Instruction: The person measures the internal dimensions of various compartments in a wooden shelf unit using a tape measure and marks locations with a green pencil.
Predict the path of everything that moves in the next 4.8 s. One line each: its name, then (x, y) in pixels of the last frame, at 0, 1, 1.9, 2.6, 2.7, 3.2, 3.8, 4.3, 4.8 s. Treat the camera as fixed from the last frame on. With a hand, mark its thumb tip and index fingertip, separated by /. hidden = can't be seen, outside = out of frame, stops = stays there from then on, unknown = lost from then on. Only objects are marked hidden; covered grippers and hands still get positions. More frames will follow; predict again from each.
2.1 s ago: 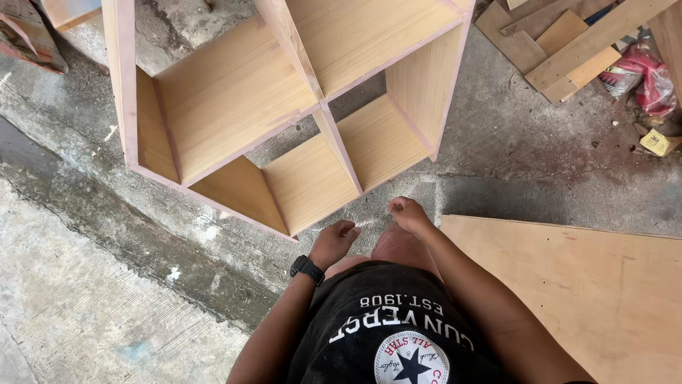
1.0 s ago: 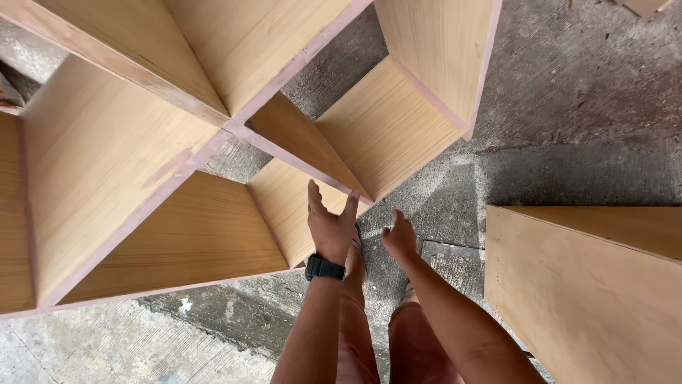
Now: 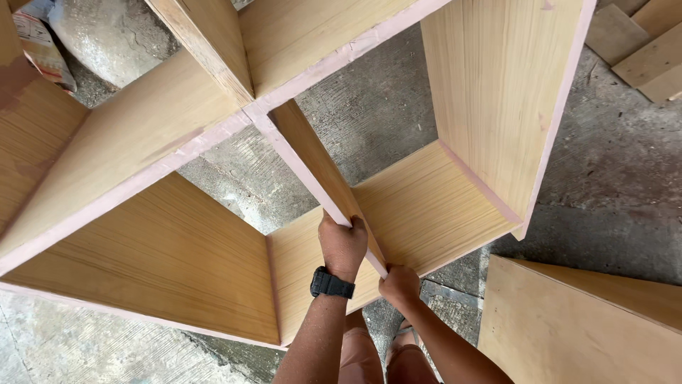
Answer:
wooden shelf unit: (254, 111) (82, 172) outside hidden hidden hidden hidden hidden hidden
left hand: (353, 223)/(345, 217) outside outside/(386, 352) outside outside outside unknown
right hand: (383, 283)/(387, 277) (417, 352)/(424, 357) (423, 369)/(442, 376) outside outside unknown

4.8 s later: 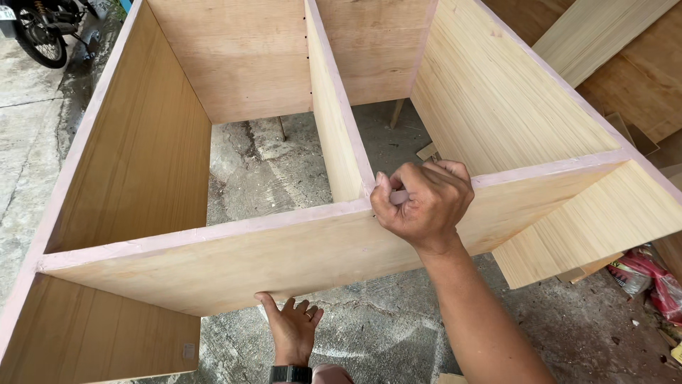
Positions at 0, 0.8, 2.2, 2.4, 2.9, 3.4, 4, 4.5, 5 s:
wooden shelf unit: (325, 75) outside outside outside outside outside (378, 6) (378, 6) outside
left hand: (258, 301)/(297, 293) (280, 185)/(299, 179) (286, 151)/(300, 152) (287, 162)/(302, 161) (280, 133)/(301, 136) (285, 137)/(303, 140) (474, 163)/(480, 175) (518, 125)/(523, 128) unknown
right hand: (388, 178)/(402, 202) (392, 37)/(400, 58) outside/(366, 11) outside/(372, 4) outside/(364, 9) outside/(362, 11) (550, 24)/(541, 31) (539, 40)/(531, 35) (512, 36)/outside

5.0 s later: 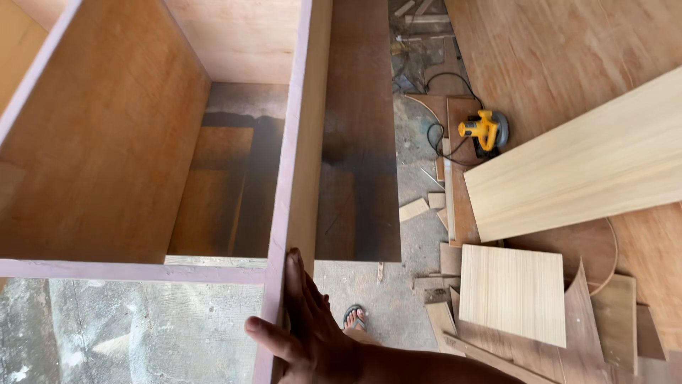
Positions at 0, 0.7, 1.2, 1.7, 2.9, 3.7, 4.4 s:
wooden shelf unit: (160, 107) (166, 84) (108, 139) (122, 165) (333, 162) stops
right hand: outside/(256, 326) (279, 349)/(286, 307) (291, 347)/(301, 306) outside outside outside outside

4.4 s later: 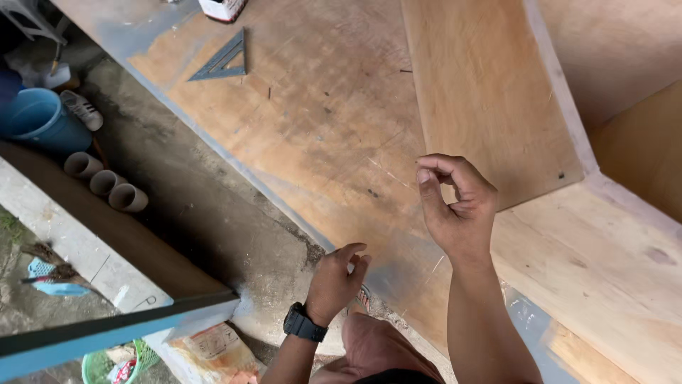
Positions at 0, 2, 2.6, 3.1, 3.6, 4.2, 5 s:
wooden shelf unit: (565, 149) (565, 149) (565, 149) outside (678, 34) outside outside
left hand: (364, 268)/(366, 254) (244, 32)/(243, 32) (227, 5)/outside (417, 5)/(416, 23) (507, 19)/outside (409, 15)/(400, 32) outside/(314, 4)

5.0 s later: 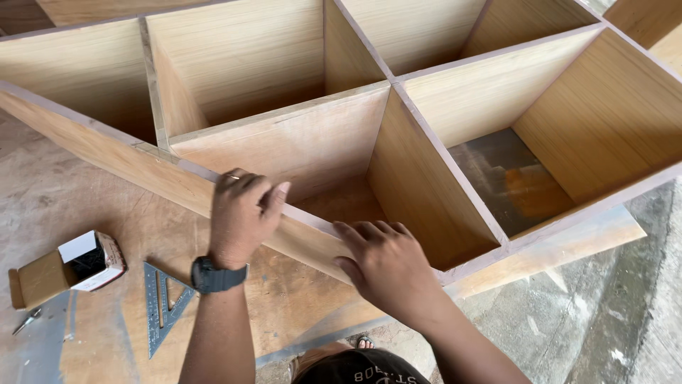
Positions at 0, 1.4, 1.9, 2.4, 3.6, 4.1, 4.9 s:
wooden shelf unit: (392, 83) (283, 94) (276, 97) (269, 90) (286, 76) (273, 84) (293, 68)
left hand: (290, 189)/(267, 210) (176, 134)/(181, 155) (123, 234)/(148, 255) (133, 201)/(116, 230) (331, 204)/(295, 197) (335, 193)/(300, 188) (329, 201)/(296, 197)
right hand: (336, 266)/(338, 232) (202, 225)/(241, 238) (192, 326)/(238, 332) (189, 328)/(206, 288) (370, 172)/(385, 184) (373, 173)/(374, 170) (459, 174)/(478, 136)

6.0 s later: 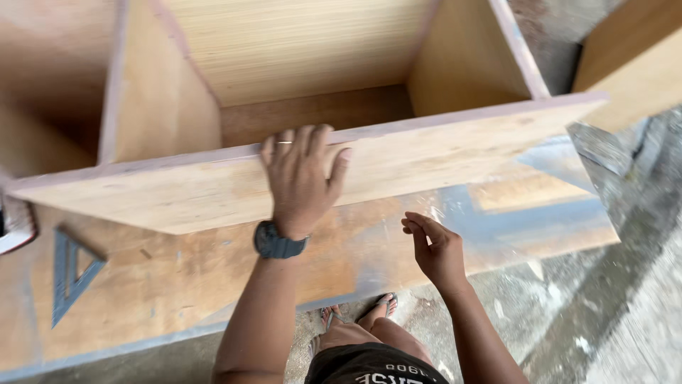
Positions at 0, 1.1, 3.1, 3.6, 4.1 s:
wooden shelf unit: (277, 85) (488, 169) hidden hidden hidden
left hand: (348, 163)/(331, 139) (607, 240)/(611, 229) (454, 12)/(445, 12) unknown
right hand: (413, 229)/(406, 221) (636, 238)/(634, 229) outside outside outside

